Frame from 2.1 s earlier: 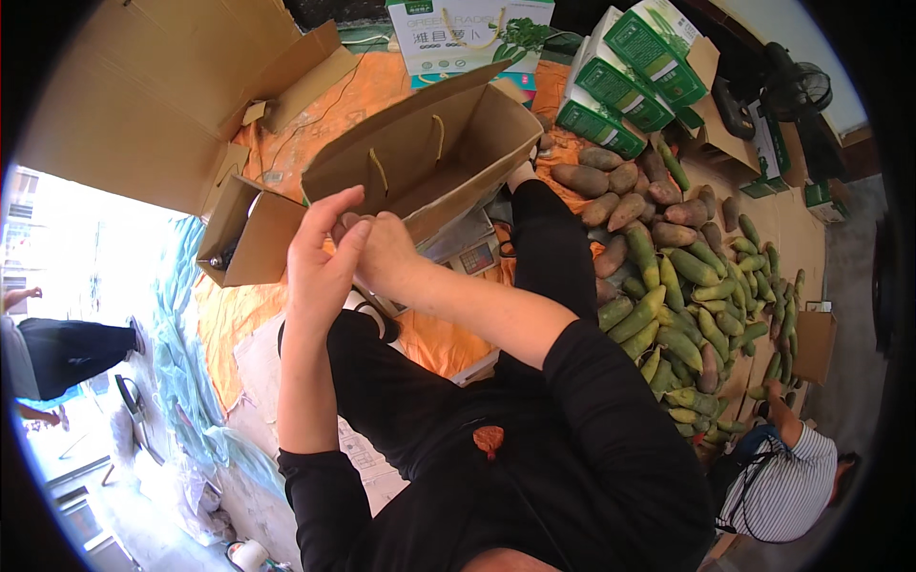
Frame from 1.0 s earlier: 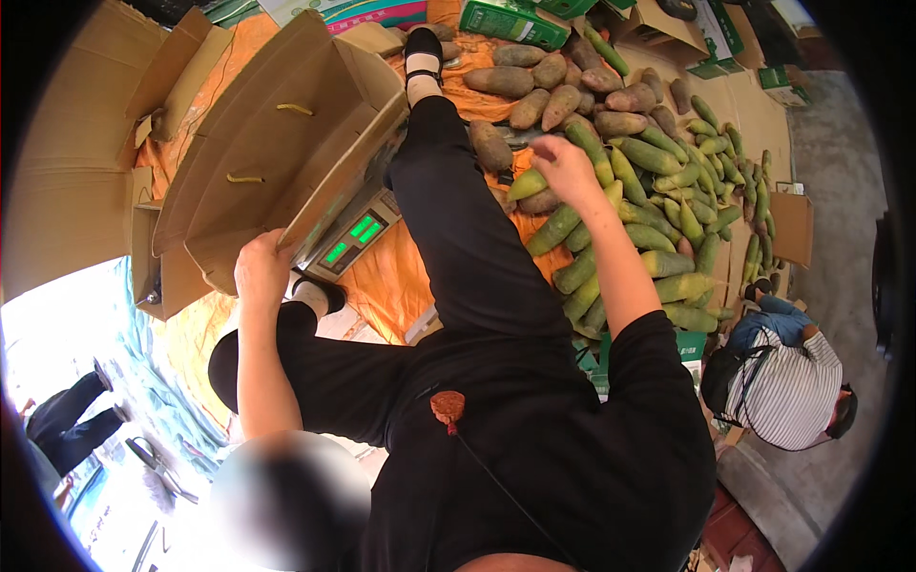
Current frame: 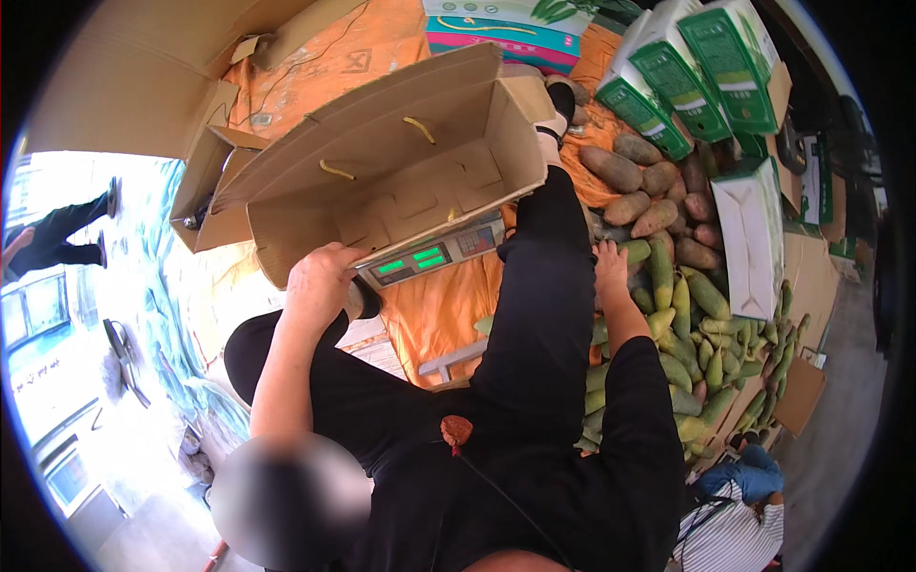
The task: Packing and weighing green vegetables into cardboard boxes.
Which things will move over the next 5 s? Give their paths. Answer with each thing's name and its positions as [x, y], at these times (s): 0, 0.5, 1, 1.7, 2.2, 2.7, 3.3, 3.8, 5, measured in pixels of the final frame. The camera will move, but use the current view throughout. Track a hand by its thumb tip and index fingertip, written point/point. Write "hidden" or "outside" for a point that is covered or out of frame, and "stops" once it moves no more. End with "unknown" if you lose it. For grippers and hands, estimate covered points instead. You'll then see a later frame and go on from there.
open cardboard box with yellow handles: [394, 174] [387, 182] [386, 184] [396, 189] [397, 176] [394, 179] [395, 181] [376, 181] [397, 175]
dark green radish: [627, 253] [636, 238] [654, 204] [423, 225] [448, 181] stops
green radish: hidden hidden hidden hidden hidden hidden [628, 263] [484, 138] [449, 206]
right hand: [599, 269]/[596, 250] [613, 285]/[615, 261] [634, 215]/[654, 155] [443, 216]/[428, 184] [622, 270]/[620, 256] [586, 330]/[584, 320] [617, 294]/[637, 262] [504, 205]/[493, 112] [642, 299]/[641, 284]

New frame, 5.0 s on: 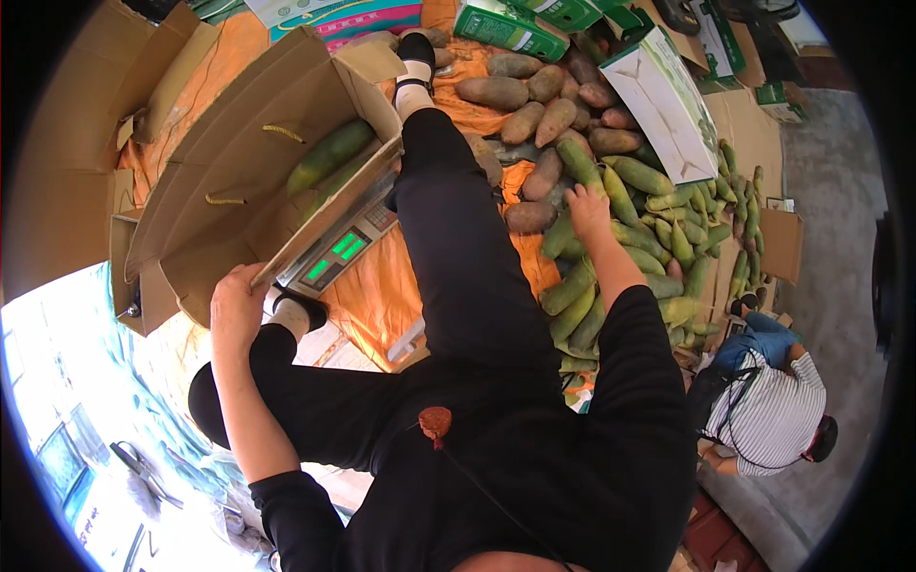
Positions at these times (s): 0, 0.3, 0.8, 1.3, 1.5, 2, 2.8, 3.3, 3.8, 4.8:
green radish: [560, 235] [560, 235] [564, 238] [531, 102] [366, 109] [270, 229] [280, 219] stops
green radish: hidden hidden hidden hidden hidden hidden [566, 292] [566, 294] [541, 172] [282, 240]
right hand: [576, 204]/[570, 191] [573, 219]/[565, 208] [581, 251]/[581, 222] [562, 148]/[570, 91] [427, 131]/[404, 60] [271, 211]/[257, 194] [575, 252]/[570, 243] [576, 287]/[566, 276] [548, 203]/[555, 161] [270, 244]/[252, 220]

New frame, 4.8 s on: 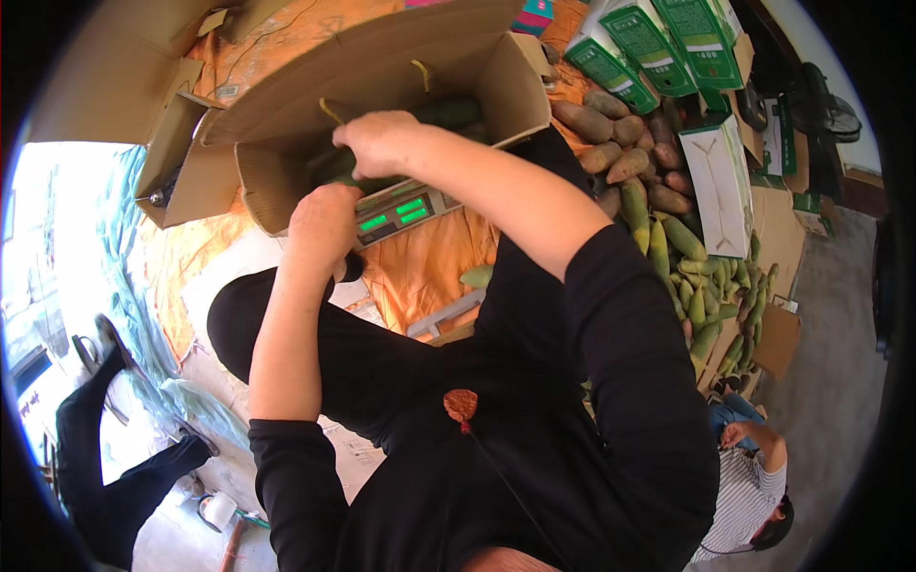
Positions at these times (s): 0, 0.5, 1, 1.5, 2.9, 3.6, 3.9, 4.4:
green radish: [369, 177] [405, 163] stops
long green radish: hidden hidden hidden [583, 342] [407, 112] [362, 134] stops
left hand: [346, 216]/[353, 204] [347, 215]/[350, 198] [347, 216]/[351, 192] [348, 223]/[347, 201] [353, 218]/[357, 202] [356, 210]/[355, 184] [351, 216]/[347, 189] [348, 219]/[346, 202]
right hand: [359, 176]/[345, 147] [588, 160]/[590, 143] [552, 321]/[555, 311] [591, 337]/[587, 327] [450, 131]/[458, 81] [606, 175]/[606, 165] [580, 274]/[578, 266] [575, 288]/[572, 278]

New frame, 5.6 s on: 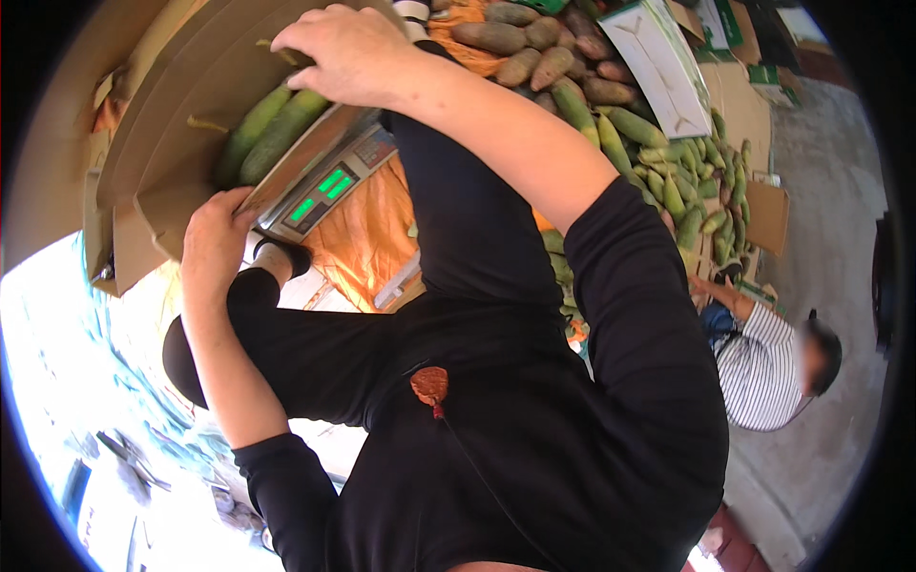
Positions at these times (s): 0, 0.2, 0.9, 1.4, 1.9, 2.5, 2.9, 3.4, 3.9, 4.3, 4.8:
open cardboard box with yellow handles: [236, 122] [244, 121] [247, 101] [251, 108] [247, 101] [240, 112] [249, 114] [255, 98] [255, 92] [256, 113] [252, 111]
plump yellow-green radish: [671, 254] [671, 254] [671, 254] [662, 260] [627, 137] [274, 40] [323, 98] stops
green radish: [628, 208] [628, 208] [628, 208] [628, 208] [628, 208] [628, 208] [628, 208] [628, 208] [628, 208] [635, 212] [629, 188]
right hand: [302, 82]/[294, 51] [472, 58]/[473, 33] [611, 241]/[619, 240] [641, 246]/[642, 254] [611, 144]/[629, 130] [326, 65]/[290, 21] [446, 25]/[437, 3] [565, 220]/[562, 208] [607, 214]/[607, 197] [617, 214]/[611, 197] [606, 192]/[612, 167]

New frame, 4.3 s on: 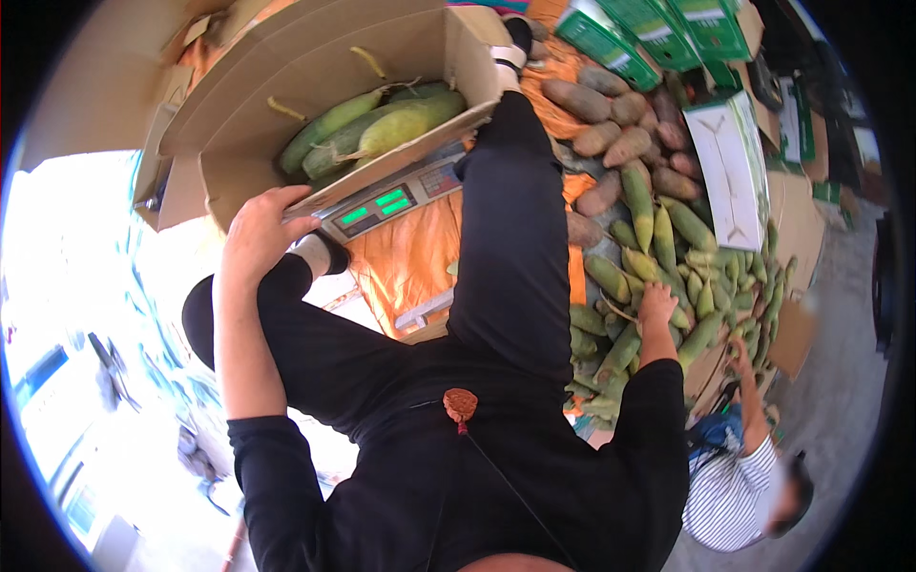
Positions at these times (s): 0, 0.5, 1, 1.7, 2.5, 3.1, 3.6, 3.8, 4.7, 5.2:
open cardboard box with yellow handles: [336, 117] [329, 117] [321, 108] [315, 107] [321, 105] [327, 103] [333, 101] [329, 99] [190, 279] [305, 416]
green radish: [667, 307] [667, 285] [661, 157] [367, 95] stops
left hand: [312, 220]/[303, 190] [313, 218]/[308, 190] [317, 215]/[314, 189] [314, 216]/[312, 191] [206, 172]/[193, 178] [241, 178]/[229, 191] [240, 178]/[231, 190] [240, 181]/[230, 188] [202, 362]/[207, 360] [333, 474]/[335, 475]
right hand: [650, 305]/[649, 287] [645, 282]/[658, 259] [691, 162]/[722, 135] [470, 33]/[486, 24] [475, 60]/[501, 67] [470, 63]/[494, 59] [479, 66]/[503, 67] [482, 61]/[503, 61] [229, 181]/[247, 158] [300, 367]/[304, 360]

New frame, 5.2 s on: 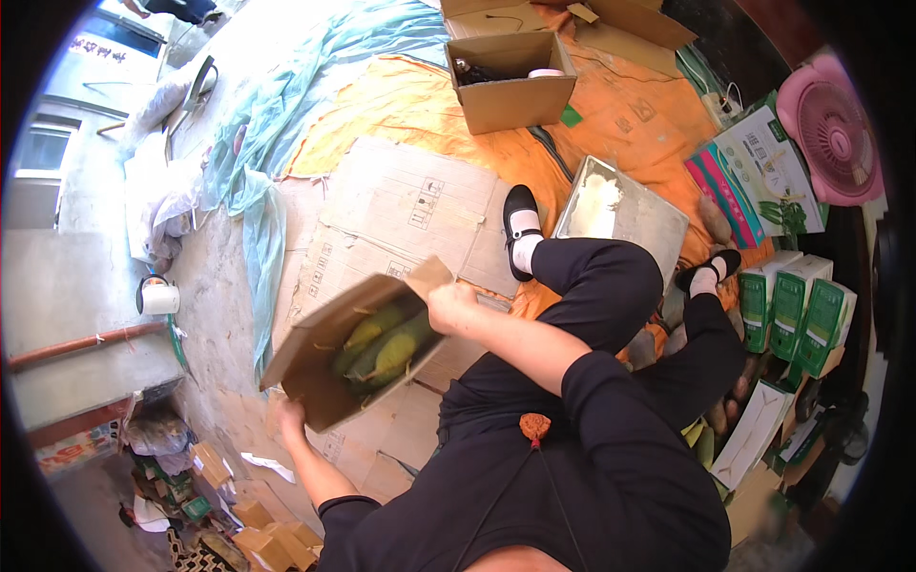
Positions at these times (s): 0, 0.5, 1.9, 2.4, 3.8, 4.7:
white and green printed radish box: [753, 433] [753, 433] [753, 433] [757, 420] [736, 403] [763, 391]
left hand: [299, 407]/[297, 408] [351, 364]/[348, 365] [469, 265]/[470, 264] [463, 221]/[464, 219] [620, 181]/[627, 175] [650, 228]/[657, 225]
right hand: [434, 315]/[436, 312] [506, 218]/[507, 218] [685, 424]/[687, 425] [715, 469]/[718, 487] [714, 452]/[720, 464] [735, 423]/[732, 423]

